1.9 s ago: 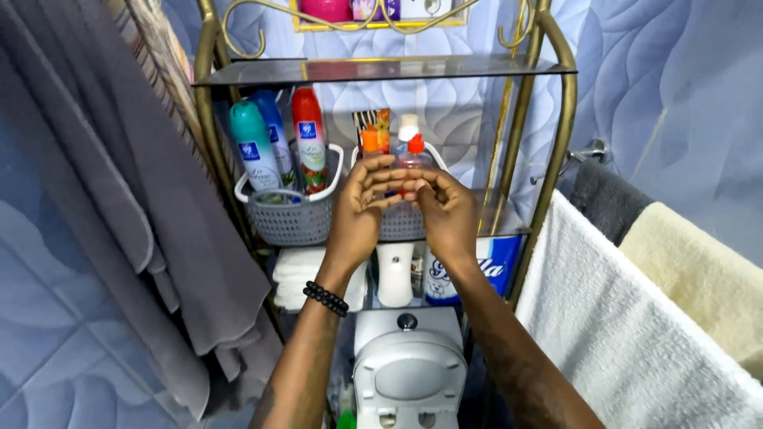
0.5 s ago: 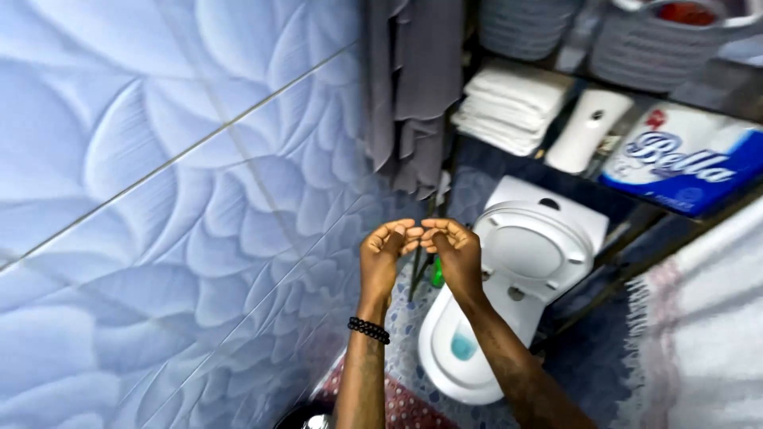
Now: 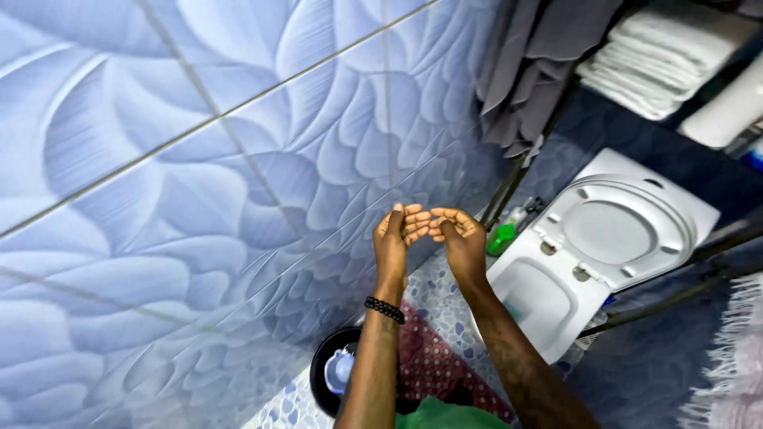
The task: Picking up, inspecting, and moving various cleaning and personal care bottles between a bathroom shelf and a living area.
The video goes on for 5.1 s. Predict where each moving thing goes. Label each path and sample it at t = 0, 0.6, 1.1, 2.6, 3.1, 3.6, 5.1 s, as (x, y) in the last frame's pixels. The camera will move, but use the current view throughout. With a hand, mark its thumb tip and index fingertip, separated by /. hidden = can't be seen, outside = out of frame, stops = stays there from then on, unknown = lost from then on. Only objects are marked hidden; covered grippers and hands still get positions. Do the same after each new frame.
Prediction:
left hand: (397, 205)/(419, 208) (279, 272)/(322, 261) (204, 338)/(258, 292) outside outside outside outside
right hand: (442, 218)/(434, 212) (352, 273)/(338, 261) (301, 328)/(260, 299) outside outside outside outside

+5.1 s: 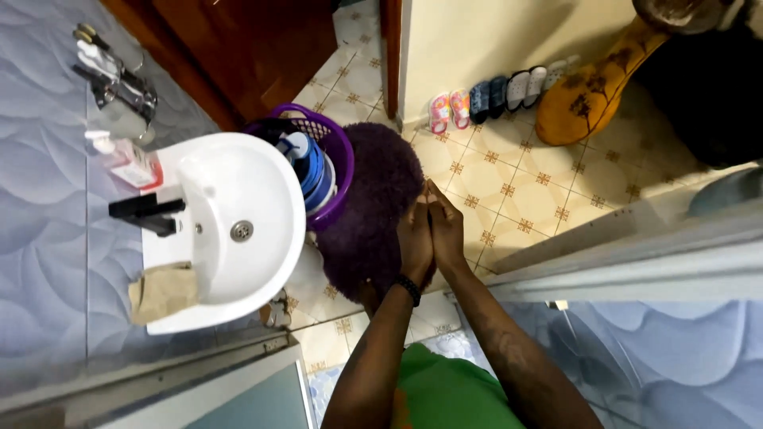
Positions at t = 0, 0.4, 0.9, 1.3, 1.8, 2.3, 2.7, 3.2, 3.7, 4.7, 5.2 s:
left hand: (423, 199)/(427, 187) (395, 139)/(402, 127) (382, 118)/(391, 109) (382, 92)/(390, 84) (436, 39)/(442, 36) (482, 21)/(489, 20) outside outside outside (712, 13)/(716, 28) outside
right hand: (432, 201)/(429, 182) (406, 143)/(405, 128) (392, 126)/(394, 113) (392, 96)/(391, 87) (445, 48)/(443, 39) (489, 34)/(491, 26) outside outside outside (708, 32)/(712, 39) outside

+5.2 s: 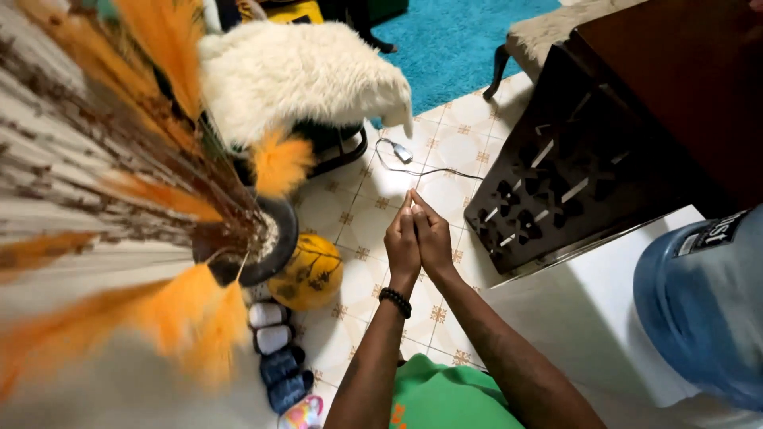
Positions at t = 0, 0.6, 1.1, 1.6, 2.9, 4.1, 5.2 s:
left hand: (407, 209)/(409, 193) (400, 166)/(405, 156) (411, 99)/(414, 92) (440, 72)/(443, 68) outside outside outside
right hand: (416, 206)/(411, 191) (410, 169)/(409, 157) (420, 101)/(416, 93) (447, 79)/(444, 73) outside outside outside

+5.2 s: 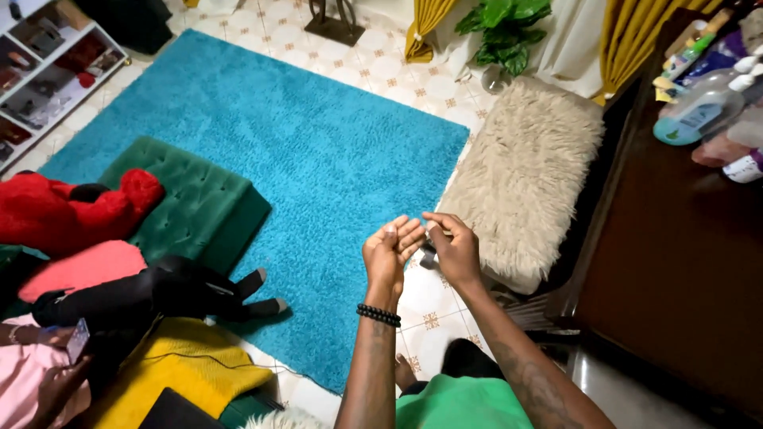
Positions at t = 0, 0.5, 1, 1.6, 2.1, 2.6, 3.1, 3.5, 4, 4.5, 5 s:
left hand: (391, 222)/(405, 216) (410, 179)/(419, 146) (415, 120)/(426, 92) (380, 59)/(400, 33) (343, 24)/(365, 9) (356, 4)/outside outside outside outside outside outside
right hand: (432, 224)/(426, 215) (419, 140)/(411, 142) (426, 76)/(411, 80) (406, 22)/(386, 48) outside/(354, 3) outside outside outside outside outside outside

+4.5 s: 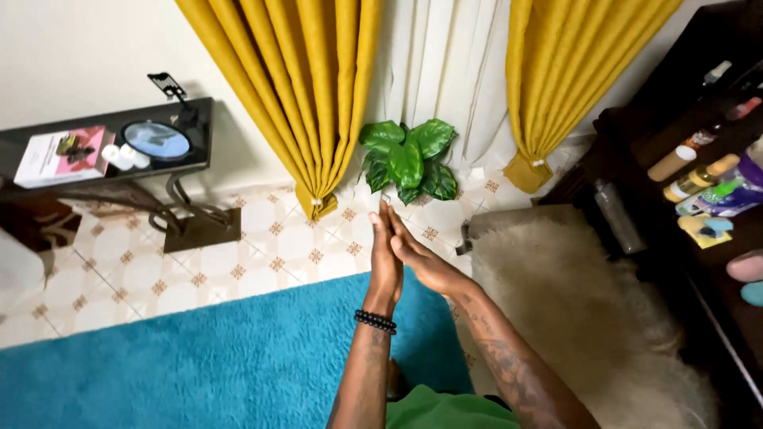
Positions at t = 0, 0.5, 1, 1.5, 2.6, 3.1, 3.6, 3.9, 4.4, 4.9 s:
left hand: (370, 219)/(385, 203) (391, 187)/(406, 176) (412, 151)/(417, 132) (427, 129)/(437, 116) (468, 54)/(480, 46) (500, 62)/(513, 58) (558, 69)/(563, 72) (573, 87)/(579, 90) (616, 92)/(619, 92) (656, 101)/(665, 85)
right hand: (396, 240)/(392, 212) (413, 196)/(412, 180) (460, 140)/(452, 139) (485, 114)/(480, 113) (536, 79)/(532, 77) (562, 93)/(559, 91) (616, 100)/(613, 97) (626, 109)/(629, 107) (640, 112)/(657, 115) (660, 108)/(684, 110)

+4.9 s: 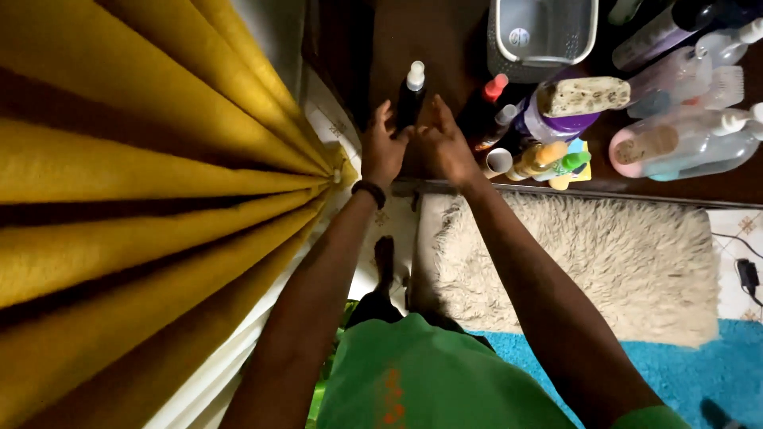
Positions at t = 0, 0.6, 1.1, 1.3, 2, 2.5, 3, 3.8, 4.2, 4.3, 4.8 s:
dark spray bottle with white cap and orange-banded label: (410, 100) (407, 95) (408, 71) (415, 69) (472, 137) (575, 153) (620, 262) outside outside outside outside
left hand: (412, 129)/(388, 101) (411, 111)/(400, 80) (414, 87)/(408, 60) (414, 87)/(411, 53) (442, 138)/(487, 118) (537, 213)/(540, 178) (580, 300)/(599, 261) outside outside outside outside
right hand: (427, 133)/(434, 98) (426, 125)/(421, 95) (429, 125)/(439, 82) (422, 143)/(431, 95) (450, 225)/(460, 181) (513, 243)/(530, 205) (564, 316)/(585, 285) outside outside outside outside

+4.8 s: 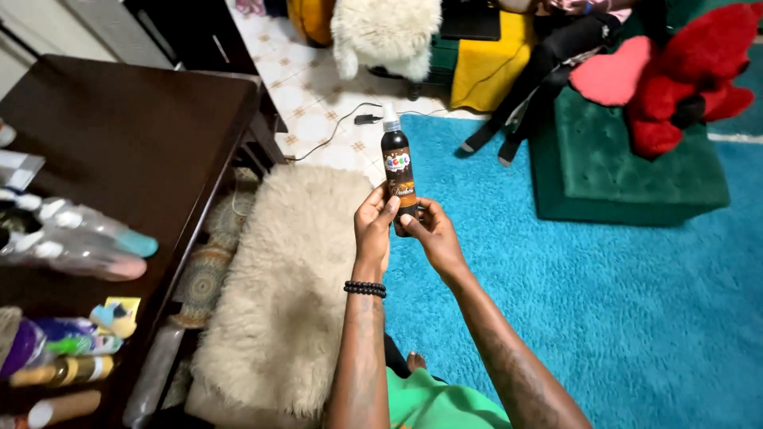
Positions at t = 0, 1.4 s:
dark spray bottle with white cap and orange-banded label: (398, 172) (459, 44)
left hand: (397, 196)/(397, 177) (450, 57)/(457, 49)
right hand: (405, 217)/(409, 200) (452, 82)/(458, 76)

